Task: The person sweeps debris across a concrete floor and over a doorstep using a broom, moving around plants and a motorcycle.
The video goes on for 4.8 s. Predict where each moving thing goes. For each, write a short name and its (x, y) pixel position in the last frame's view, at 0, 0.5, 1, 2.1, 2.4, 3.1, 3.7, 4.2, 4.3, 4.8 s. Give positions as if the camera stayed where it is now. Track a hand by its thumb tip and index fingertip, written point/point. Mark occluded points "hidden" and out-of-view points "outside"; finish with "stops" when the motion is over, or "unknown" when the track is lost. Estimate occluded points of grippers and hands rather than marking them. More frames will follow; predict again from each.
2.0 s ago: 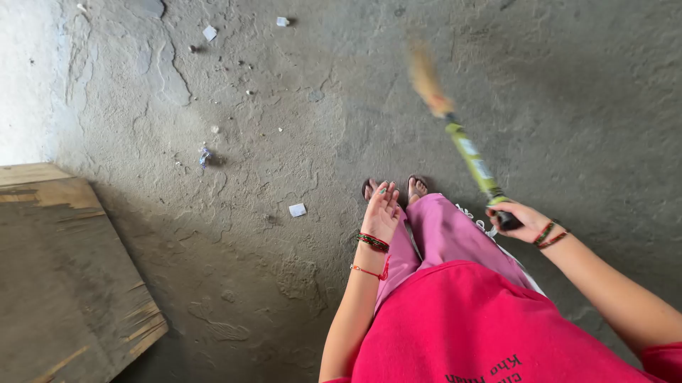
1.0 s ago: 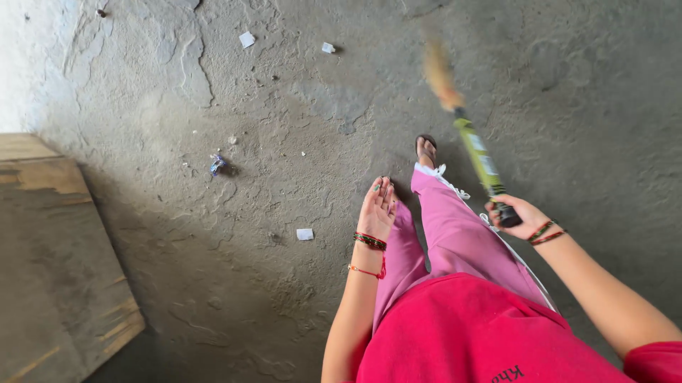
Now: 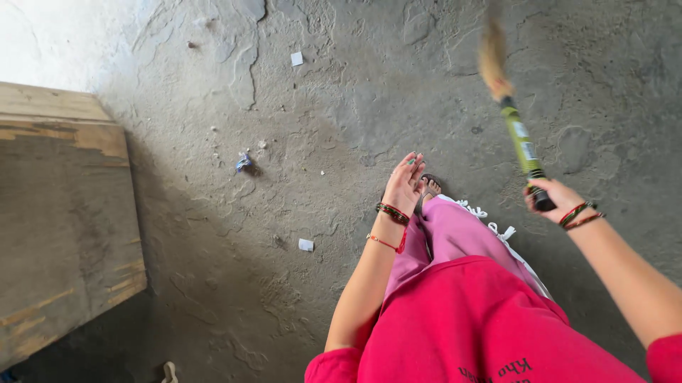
grass broom with green handle: (510, 115) (372, 119) (472, 59) outside outside outside outside outside outside (310, 23)
left hand: (408, 166)/(412, 155) (352, 170)/(355, 160) (364, 135)/(369, 128) (350, 50)/(349, 49) (336, 31)/(333, 33) outside outside outside outside outside
right hand: (527, 178)/(525, 180) (379, 171)/(380, 165) (488, 126)/(487, 127) outside (364, 45)/(367, 49) outside outside outside outside outside

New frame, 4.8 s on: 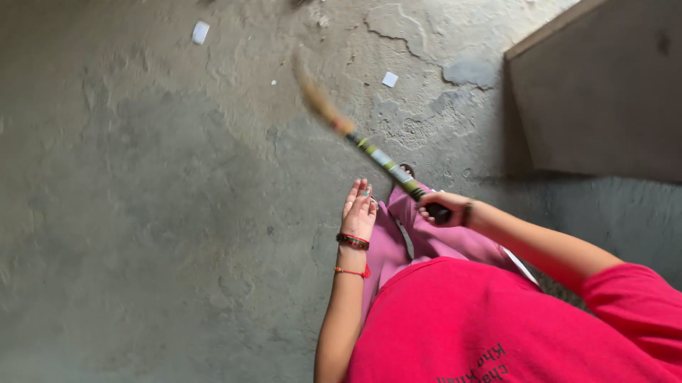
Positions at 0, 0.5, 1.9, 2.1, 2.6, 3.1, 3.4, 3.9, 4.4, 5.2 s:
grass broom with green handle: (362, 144) (402, 122) (471, 23) (397, 135) (450, 21) (440, 130) (489, 52) outside outside outside
left hand: (365, 196)/(358, 181) (366, 214)/(358, 205) (418, 165)/(401, 157) (414, 169)/(398, 161) (418, 175)/(400, 166) (431, 161)/(414, 150) (435, 162)/(416, 149) (468, 71)/(457, 62) outside outside
right hand: (414, 203)/(416, 206) (445, 128)/(443, 129) (508, 127)/(515, 124) (468, 168)/(473, 166) (476, 43)/(476, 48) (498, 154)/(504, 153) (537, 66)/(539, 74) (592, 31)/(576, 37) outside outside

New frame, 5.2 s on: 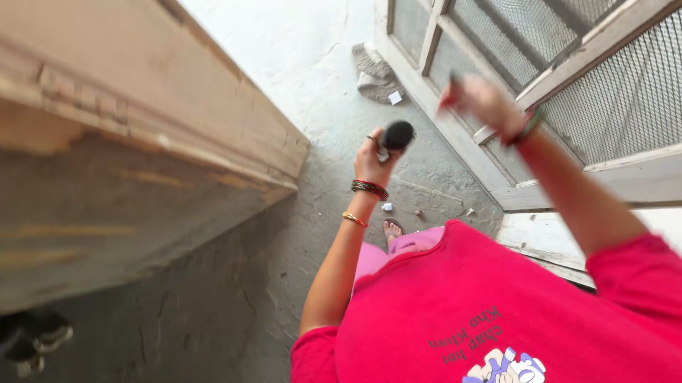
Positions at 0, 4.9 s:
grass broom with green handle: (392, 140) outside
left hand: (399, 148)/(385, 131) outside
right hand: (456, 84)/(446, 102) outside

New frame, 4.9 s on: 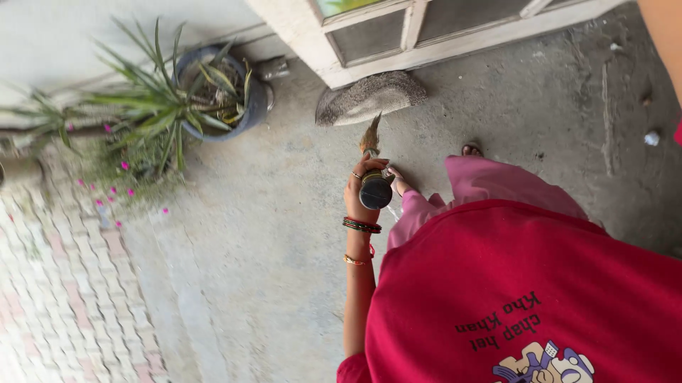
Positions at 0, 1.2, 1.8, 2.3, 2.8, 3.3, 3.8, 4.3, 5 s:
grass broom with green handle: (373, 170) outside outside outside outside outside outside outside outside
left hand: (390, 173)/(382, 165) outside outside outside outside outside outside outside outside
right hand: (412, 95)/(387, 8) outside outside outside outside outside outside outside outside

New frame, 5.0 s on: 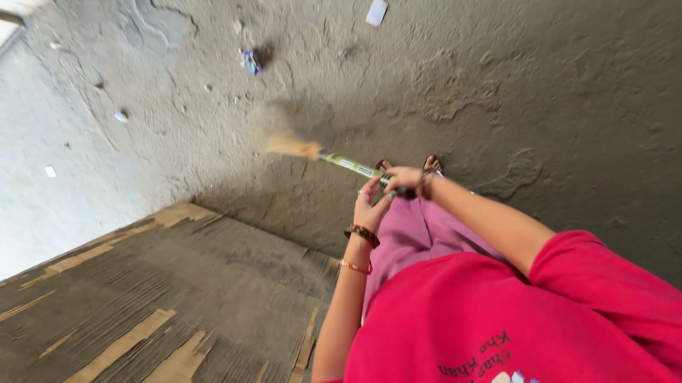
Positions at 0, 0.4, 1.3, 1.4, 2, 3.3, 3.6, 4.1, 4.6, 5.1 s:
grass broom with green handle: (332, 159) (455, 33) (364, 19) outside (313, 53) outside outside outside outside outside
white rectangular paper piece: (376, 13) (376, 13) outside (199, 4) stops
left hand: (391, 196)/(380, 177) (408, 134)/(396, 116) (421, 56)/(404, 49) (418, 47)/(403, 42) (366, 49)/(354, 43) outside outside outside outside outside
right hand: (390, 191)/(387, 186) (510, 96)/(500, 100) (482, 38)/(465, 37) (507, 24)/(494, 23) (377, 70)/(372, 69) outside outside outside outside outside

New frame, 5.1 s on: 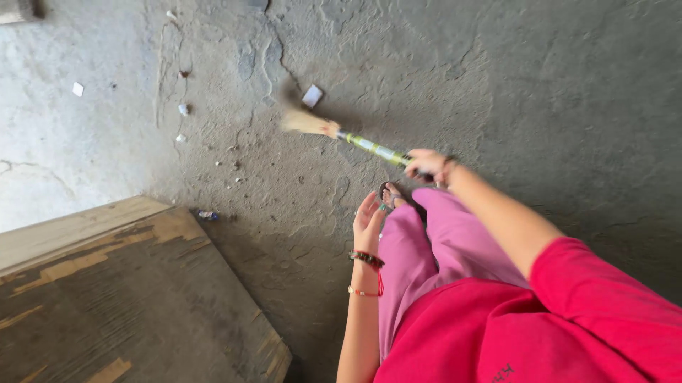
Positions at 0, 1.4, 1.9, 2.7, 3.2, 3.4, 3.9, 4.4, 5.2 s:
grass broom with green handle: (350, 138) outside (266, 46) outside outside (197, 15) (335, 41) (229, 19) outside
left hand: (382, 211)/(374, 195) (404, 83)/(393, 77) (346, 59)/(337, 56) (293, 2)/(280, 13) (310, 3)/(302, 26) outside/(332, 25) outside/(380, 7) outside outside
right hand: (411, 171)/(407, 166) (510, 3)/(511, 4) outside outside outside (213, 10)/(215, 6) outside outside outside

